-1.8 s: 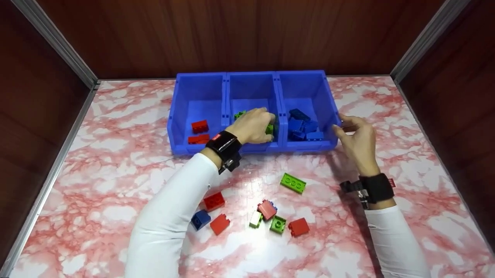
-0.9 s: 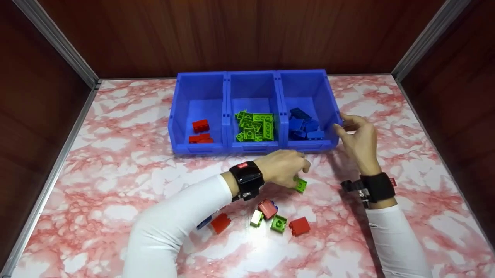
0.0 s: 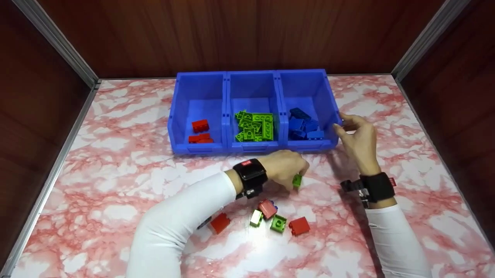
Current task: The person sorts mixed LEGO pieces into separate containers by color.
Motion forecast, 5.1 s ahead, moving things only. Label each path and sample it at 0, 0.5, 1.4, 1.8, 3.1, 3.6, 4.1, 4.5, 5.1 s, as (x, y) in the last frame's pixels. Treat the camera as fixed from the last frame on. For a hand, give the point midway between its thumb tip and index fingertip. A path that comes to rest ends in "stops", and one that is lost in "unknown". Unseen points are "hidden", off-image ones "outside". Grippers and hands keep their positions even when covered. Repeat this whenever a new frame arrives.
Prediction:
long green LEGO brick: (297, 181) (277, 148) hidden hidden (250, 120) stops
red LEGO brick: (268, 208) (268, 208) (268, 208) (268, 208) (272, 211) (273, 208) (246, 169) (214, 127) (213, 125)
left hand: (298, 181) (280, 151) (258, 114) (264, 117) (276, 209) (275, 211) (252, 173) (222, 130) (217, 123)

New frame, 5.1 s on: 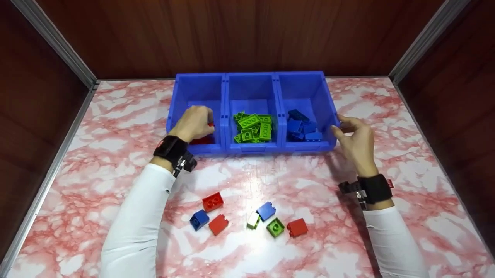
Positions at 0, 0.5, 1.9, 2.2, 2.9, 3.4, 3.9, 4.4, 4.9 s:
red LEGO brick: (211, 126) hidden (215, 136) stops
red LEGO brick: (213, 202) (213, 202) (217, 198) (217, 199) (210, 168) (205, 131) (204, 125) (205, 129) (203, 130)
left hand: (215, 124) (217, 131) (226, 194) (222, 200) (217, 171) (212, 132) (208, 127) (208, 128) (217, 142)

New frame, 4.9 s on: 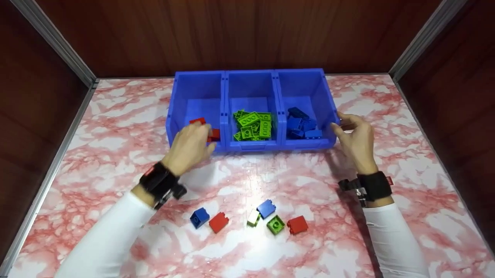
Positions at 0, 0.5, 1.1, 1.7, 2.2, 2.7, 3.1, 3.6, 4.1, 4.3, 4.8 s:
red LEGO brick: (219, 222) (219, 222) (224, 221) (227, 222) (218, 179) (202, 134) (211, 127) (205, 124) (198, 121) stops
left hand: (216, 140) (227, 189) (227, 220) (229, 218) (223, 183) (211, 136) (217, 128) (219, 129) (228, 140) (252, 151) (297, 201)

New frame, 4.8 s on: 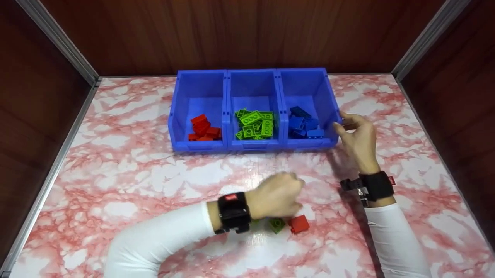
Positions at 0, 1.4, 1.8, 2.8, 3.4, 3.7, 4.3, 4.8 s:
red LEGO brick: (299, 224) hidden (278, 183) (198, 125) (198, 133) stops
left hand: (299, 200) (304, 213) (279, 186) (206, 125) (212, 130) (220, 161) (215, 211) (209, 216)

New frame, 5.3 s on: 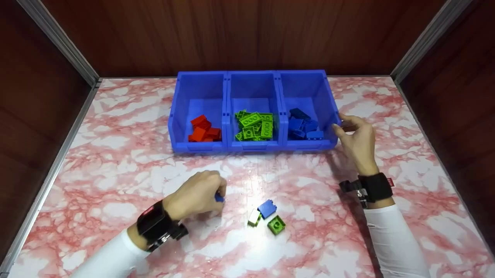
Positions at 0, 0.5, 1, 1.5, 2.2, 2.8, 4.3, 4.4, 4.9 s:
blue LEGO brick: (219, 198) (254, 171) (289, 143) (306, 128) hidden hidden (303, 113) stops
blue LEGO brick: (267, 208) (267, 208) (267, 208) (267, 208) (267, 208) (267, 208) (274, 206) (277, 202) (300, 163)
left hand: (224, 201) (259, 175) (297, 146) (308, 130) (309, 125) (312, 131) (276, 208) (279, 204) (303, 168)

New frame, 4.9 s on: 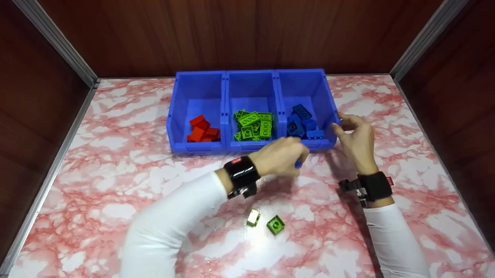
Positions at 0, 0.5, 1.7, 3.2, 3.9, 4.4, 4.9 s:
blue LEGO brick: (299, 163) (313, 126) (311, 116) hidden hidden hidden hidden
left hand: (302, 167) (315, 127) (315, 113) (174, 121) (175, 127) stops
right hand: (340, 117) (340, 117) (340, 116) (339, 116) (341, 116) (303, 148) (275, 213)

